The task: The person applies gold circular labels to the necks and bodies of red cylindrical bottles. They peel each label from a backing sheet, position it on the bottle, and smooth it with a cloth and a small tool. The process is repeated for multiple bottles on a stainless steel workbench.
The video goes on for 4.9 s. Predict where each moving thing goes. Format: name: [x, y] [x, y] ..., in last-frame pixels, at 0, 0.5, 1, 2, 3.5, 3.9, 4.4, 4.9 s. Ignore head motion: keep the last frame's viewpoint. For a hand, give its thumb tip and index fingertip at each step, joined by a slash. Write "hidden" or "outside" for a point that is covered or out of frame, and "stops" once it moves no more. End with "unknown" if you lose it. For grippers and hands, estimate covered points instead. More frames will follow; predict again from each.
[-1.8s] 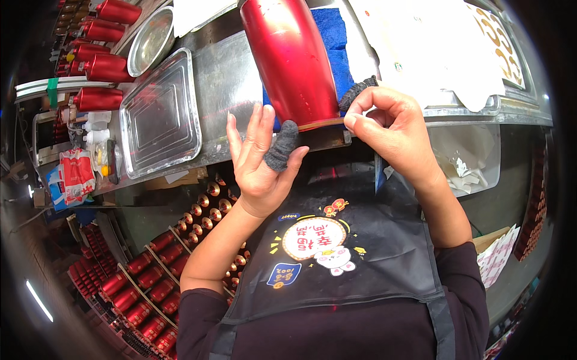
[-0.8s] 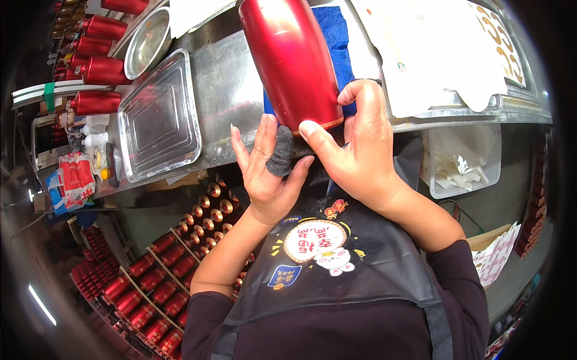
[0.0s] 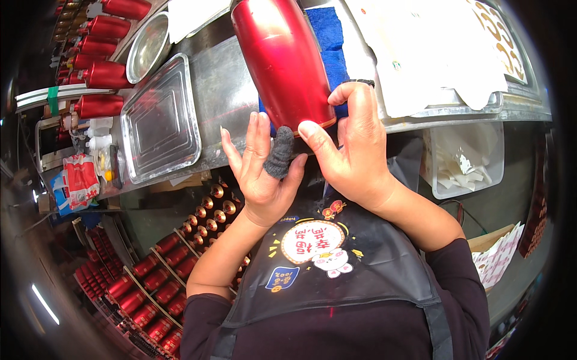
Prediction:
red bottle: [284, 63] [284, 57] [282, 55] [294, 55] [285, 58] [290, 65] [292, 74] [306, 73]
blue squeegee card: [340, 180] [349, 171] [350, 157] [350, 130] hidden [447, 52] [437, 8] outside
gold-printed transparent label: hidden hidden hidden hidden hidden [397, 3] [397, 3] outside
left hand: [299, 156]/[287, 133] [313, 146]/[310, 132] [301, 128]/[308, 84] [310, 125]/[293, 101] [313, 121]/[267, 78] [304, 132]/[259, 91] [305, 141]/[257, 96] [315, 144]/[263, 93]
right hand: [306, 128]/[333, 97] [341, 113]/[336, 97] [336, 151]/[322, 140] [360, 145]/[350, 133] [381, 129]/[372, 115] [417, 20]/[406, 4] outside outside

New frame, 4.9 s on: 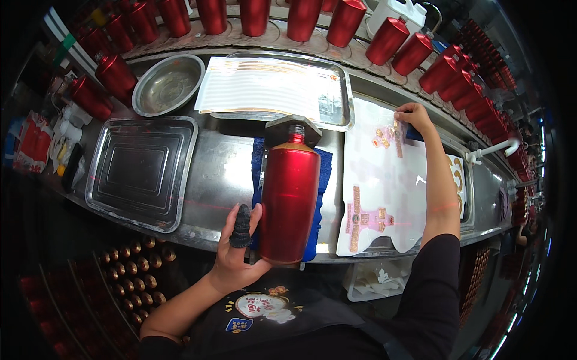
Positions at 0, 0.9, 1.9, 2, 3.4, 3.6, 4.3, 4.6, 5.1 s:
blue squeegee card: [413, 131] [441, 132] [339, 279] [339, 280] hidden hidden hidden hidden hidden
gold-printed transparent label: [389, 136] [360, 127] [290, 208] stops
left hand: [276, 256]/[257, 210] [318, 116]/[308, 127] [249, 226]/[242, 203] [249, 226]/[241, 204] [281, 239]/[278, 189] [283, 239]/[284, 189] [281, 243]/[278, 192] [284, 244]/[286, 196] unknown
right hand: [396, 117]/[396, 112] [406, 68]/[394, 72] [327, 241]/[336, 242] [327, 240]/[336, 241] [297, 238]/[309, 189] [293, 231]/[303, 181] [294, 241]/[302, 191] [291, 235]/[301, 184] [290, 238]/[302, 183]

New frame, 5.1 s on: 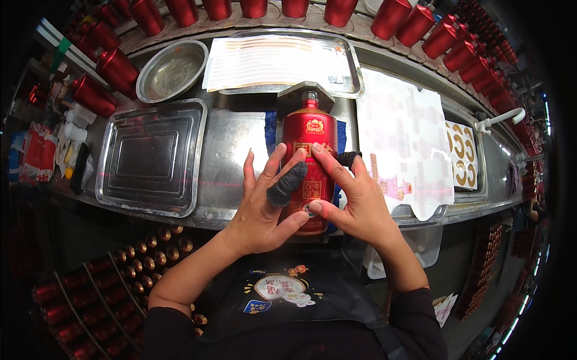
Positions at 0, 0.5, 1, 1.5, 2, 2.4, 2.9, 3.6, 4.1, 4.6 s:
blue squeegee card: hidden hidden hidden [350, 230] [355, 235] [355, 234] [330, 214] [362, 169] [361, 176] [359, 182]
right hand: [313, 208]/[319, 150] [312, 202]/[319, 144] [315, 194]/[324, 137] [321, 182]/[323, 136] [321, 207]/[327, 148] [324, 206]/[333, 147] [335, 209]/[338, 192] [358, 157]/[367, 140] [367, 162]/[361, 148] [363, 167]/[359, 153]

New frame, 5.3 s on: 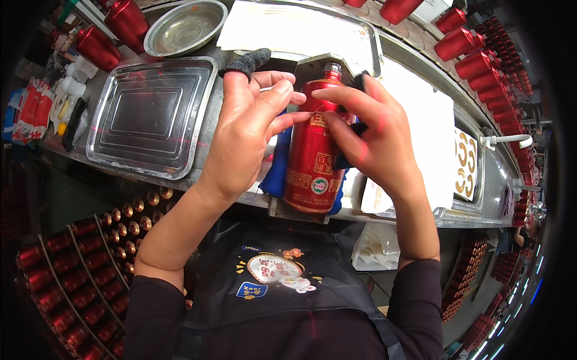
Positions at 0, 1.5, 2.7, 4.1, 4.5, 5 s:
blue squeegee card: [347, 148] [356, 158] [346, 152] [350, 122] [326, 108] [368, 154]
left hand: [278, 84]/[275, 80] [323, 119]/[296, 91] [323, 126]/[297, 111] [320, 132]/[298, 104] [320, 135]/[295, 101] [324, 154]/[322, 131]
right hand: [337, 116]/[332, 101] [348, 130]/[342, 121] [334, 110]/[345, 91] [340, 105]/[335, 80] [324, 90]/[317, 71] [363, 155]/[374, 141]

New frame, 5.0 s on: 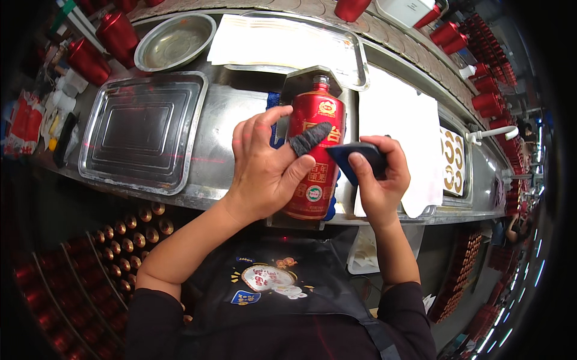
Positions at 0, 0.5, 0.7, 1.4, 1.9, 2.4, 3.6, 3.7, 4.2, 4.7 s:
blue squeegee card: [355, 160] [351, 120] [351, 103] [349, 209] [321, 197] [343, 196] [347, 198] [347, 199] [335, 175] [316, 141]
gold-printed transparent label: [319, 157] [319, 157] [319, 157] [317, 158] [314, 151] [298, 148] [328, 149] [329, 149] [325, 147] [318, 180]
left hand: [312, 163]/[309, 141] [307, 136]/[299, 122] [299, 149]/[292, 135] [281, 188]/[280, 159] [300, 208]/[291, 150] [303, 207]/[278, 144] [308, 215]/[305, 188] [305, 209]/[298, 182] [311, 199]/[290, 149] [314, 202]/[284, 149]
right hand: [350, 161]/[360, 147] [348, 111]/[358, 101] [345, 91]/[353, 81] [329, 210]/[323, 208] [325, 194]/[337, 184] [341, 179]/[348, 179] [338, 199]/[352, 193] [337, 199]/[350, 194] [331, 172]/[336, 158] [305, 148]/[302, 135]

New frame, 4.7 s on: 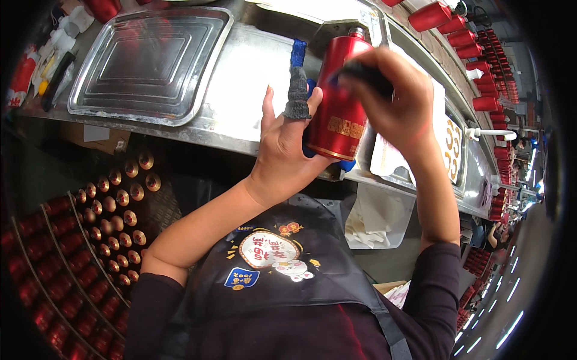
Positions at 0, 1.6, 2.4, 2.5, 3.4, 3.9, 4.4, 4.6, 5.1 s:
blue squeegee card: [359, 79] [348, 186] [358, 176] [364, 164] [354, 140] [402, 82] [358, 126] [370, 147] [372, 135]
gold-printed transparent label: [350, 124] [339, 94] [336, 91] [336, 91] [340, 92] [346, 98] [338, 95] stops
left hand: [335, 153]/[317, 87] [305, 123]/[287, 81] [292, 131]/[284, 95] [305, 162]/[302, 121] [315, 164]/[295, 131] [322, 161]/[313, 98] [319, 160]/[307, 92] [310, 172]/[296, 111] [324, 141]/[302, 94]
right hand: [345, 86]/[347, 70] [339, 149]/[345, 141] [366, 144]/[358, 139] [375, 147]/[370, 136] [356, 136]/[366, 124] [387, 75]/[398, 62] [366, 116]/[376, 108] [366, 137]/[376, 132] [372, 123]/[381, 120]

